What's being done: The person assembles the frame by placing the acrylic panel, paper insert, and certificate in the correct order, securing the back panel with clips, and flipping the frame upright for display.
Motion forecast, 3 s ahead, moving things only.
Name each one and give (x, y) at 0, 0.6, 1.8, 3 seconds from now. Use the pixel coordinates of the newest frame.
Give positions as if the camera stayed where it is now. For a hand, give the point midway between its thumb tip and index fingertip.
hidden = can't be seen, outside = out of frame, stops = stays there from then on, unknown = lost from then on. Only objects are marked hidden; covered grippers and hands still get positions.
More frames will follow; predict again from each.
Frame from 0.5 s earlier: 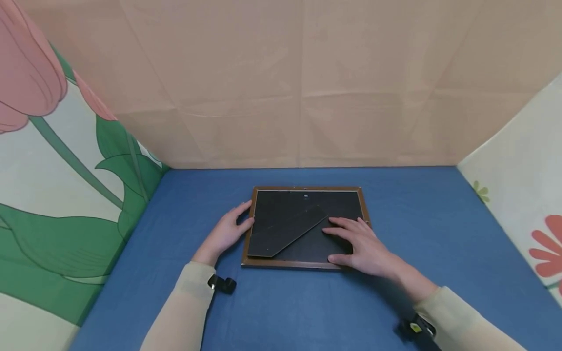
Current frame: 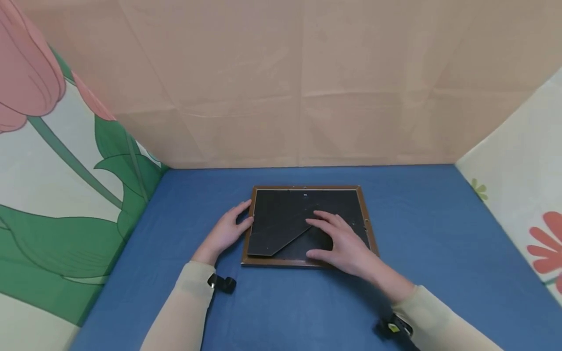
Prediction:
right hand: (318, 237) (290, 245) (296, 237) unknown

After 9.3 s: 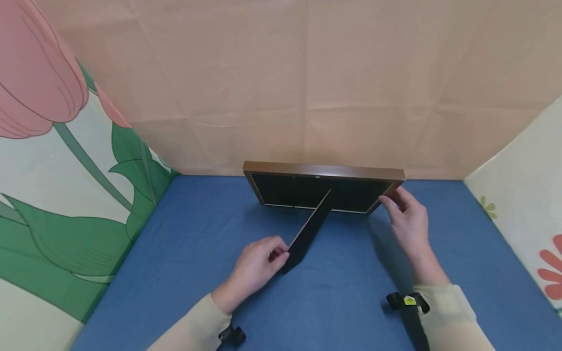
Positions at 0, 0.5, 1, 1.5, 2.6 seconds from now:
left hand: (299, 255) (301, 262) (297, 250) (266, 204) unknown

